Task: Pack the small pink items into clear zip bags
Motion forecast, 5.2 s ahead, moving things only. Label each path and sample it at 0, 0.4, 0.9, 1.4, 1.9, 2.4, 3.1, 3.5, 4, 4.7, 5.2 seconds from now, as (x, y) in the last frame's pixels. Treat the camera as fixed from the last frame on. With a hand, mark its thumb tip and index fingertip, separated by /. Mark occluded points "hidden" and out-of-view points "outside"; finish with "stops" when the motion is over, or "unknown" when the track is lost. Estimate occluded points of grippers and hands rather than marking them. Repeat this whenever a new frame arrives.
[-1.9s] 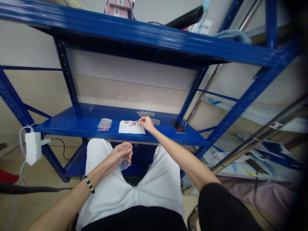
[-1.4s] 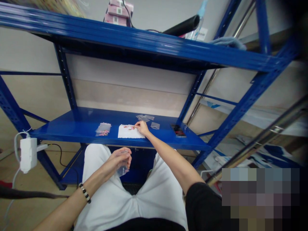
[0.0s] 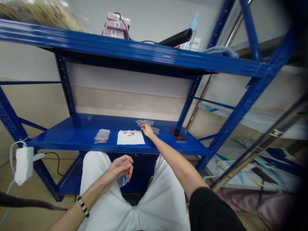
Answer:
clear zip bag: (122, 180) (120, 175) (119, 182) (121, 188) (120, 190) (119, 187) (118, 175) (117, 174) (120, 184) (139, 172) (143, 172)
small pink item: (141, 130) (141, 131) (130, 146) (124, 162) hidden hidden hidden hidden hidden hidden hidden
small pink item: hidden hidden hidden hidden hidden hidden (133, 134) (133, 133) (124, 170) hidden hidden
left hand: (132, 164)/(132, 163) (128, 160)/(128, 160) (129, 164)/(131, 162) (131, 170)/(133, 168) (131, 171)/(130, 172) (130, 169)/(132, 166) (130, 164)/(127, 165) (127, 160)/(127, 159) (134, 178)/(133, 174) (141, 185)/(142, 185) (141, 181)/(139, 191)
right hand: (142, 129)/(140, 128) (143, 130)/(141, 130) (131, 145)/(130, 144) (128, 161)/(124, 163) (127, 164)/(120, 168) (124, 150)/(122, 152) (135, 133)/(134, 133) (134, 132)/(134, 132) (126, 170)/(126, 171) (144, 168)/(144, 158) (143, 171)/(141, 171)

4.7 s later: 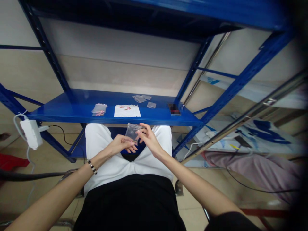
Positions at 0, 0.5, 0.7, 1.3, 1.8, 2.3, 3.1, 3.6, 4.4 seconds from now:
clear zip bag: (133, 132) (136, 131) (134, 133) (132, 142) (133, 143) (128, 145) (99, 104) (100, 107) (100, 107)
clear zip bag: hidden hidden hidden hidden hidden (139, 98) (139, 98) (137, 100) (133, 106)
left hand: (136, 144)/(137, 145) (136, 140)/(134, 148) (133, 135)/(134, 136) (131, 134)/(131, 137) (135, 134)/(134, 137) (133, 135)/(131, 139) (129, 131)/(128, 137) (123, 141)/(120, 141) (124, 134)/(124, 134)
right hand: (138, 132)/(139, 124) (137, 133)/(136, 134) (137, 135)/(136, 133) (137, 134)/(133, 137) (135, 133)/(134, 137) (135, 134)/(133, 139) (105, 98)/(104, 100) (136, 99)/(134, 95) (138, 108)/(136, 110)

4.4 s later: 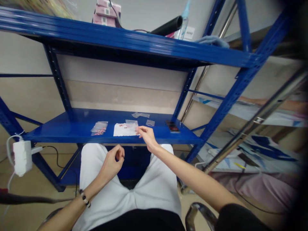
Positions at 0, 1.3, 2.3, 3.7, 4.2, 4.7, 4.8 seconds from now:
clear zip bag: (132, 125) hidden hidden (120, 158) (118, 155) (114, 148) (114, 149)
small pink item: hidden hidden hidden (128, 126) (127, 126) (121, 124) (118, 133)
left hand: (123, 156)/(123, 156) (133, 162)/(138, 155) (129, 169)/(135, 166) (123, 157)/(124, 156) (123, 154)/(123, 153) (123, 148)/(120, 148) (124, 148)/(121, 149)
right hand: (137, 127)/(135, 129) (136, 164)/(128, 163) (135, 175)/(128, 175) (131, 126)/(130, 126) (129, 126)/(128, 126) (123, 124)/(123, 125) (118, 132)/(119, 133)

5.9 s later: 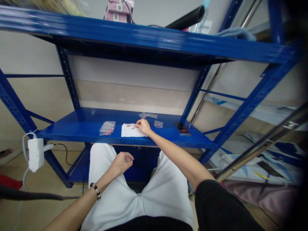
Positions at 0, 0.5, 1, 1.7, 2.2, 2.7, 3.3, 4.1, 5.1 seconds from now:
clear zip bag: (128, 159) (126, 165) (125, 164) (125, 170) (124, 171) (129, 163) (126, 162) (124, 161) (125, 164)
left hand: (131, 163)/(134, 161) (136, 156)/(137, 155) (136, 155)/(136, 154) (135, 158)/(134, 160) (135, 162)/(136, 160) (139, 156)/(136, 153) (131, 148)/(133, 147) (128, 147)/(131, 147) (135, 154)/(135, 155)
right hand: (137, 126)/(136, 126) (134, 126)/(135, 127) (133, 124)/(133, 125) (127, 152)/(128, 156) (138, 132)/(136, 135) (138, 125)/(138, 126) (136, 126)/(136, 127) (134, 126)/(135, 127) (125, 147)/(124, 150)

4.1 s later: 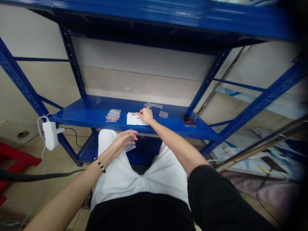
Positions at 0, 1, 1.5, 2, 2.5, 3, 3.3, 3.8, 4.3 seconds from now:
clear zip bag: (130, 145) (131, 148) (130, 147) (131, 147) (130, 150) (131, 148) (133, 153) (138, 156) (147, 147)
small pink item: hidden hidden hidden (141, 115) (144, 113) (141, 111) (137, 136) hidden hidden
left hand: (134, 133)/(137, 133) (141, 139)/(140, 140) (140, 139)/(139, 140) (140, 138)/(139, 138) (141, 141)/(139, 141) (142, 141)/(140, 142) (144, 149)/(143, 146) (147, 153)/(150, 147) (150, 147)/(150, 148)
right hand: (139, 114)/(140, 115) (131, 132)/(130, 135) (148, 116)/(147, 116) (141, 115)/(141, 115) (146, 113)/(144, 113) (142, 113)/(142, 113) (136, 139)/(136, 140) (145, 145)/(143, 149) (153, 143)/(152, 146)

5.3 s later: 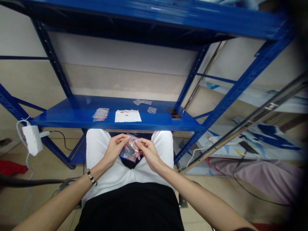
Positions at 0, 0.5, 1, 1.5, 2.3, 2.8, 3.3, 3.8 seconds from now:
clear zip bag: (131, 148) (130, 148) (131, 152) (133, 149) (132, 156) (132, 151) (134, 151) (140, 144)
left hand: (130, 137)/(131, 141) (130, 138)/(130, 142) (133, 140)/(133, 143) (132, 139)/(133, 143) (134, 142)/(134, 148) (133, 139)/(133, 141) (134, 141)/(134, 144) (130, 136)/(130, 142)
right hand: (136, 141)/(135, 145) (135, 141)/(132, 147) (135, 142)/(134, 147) (136, 142)/(136, 146) (135, 143)/(135, 148) (135, 140)/(135, 144) (134, 143)/(136, 144) (136, 135)/(137, 135)

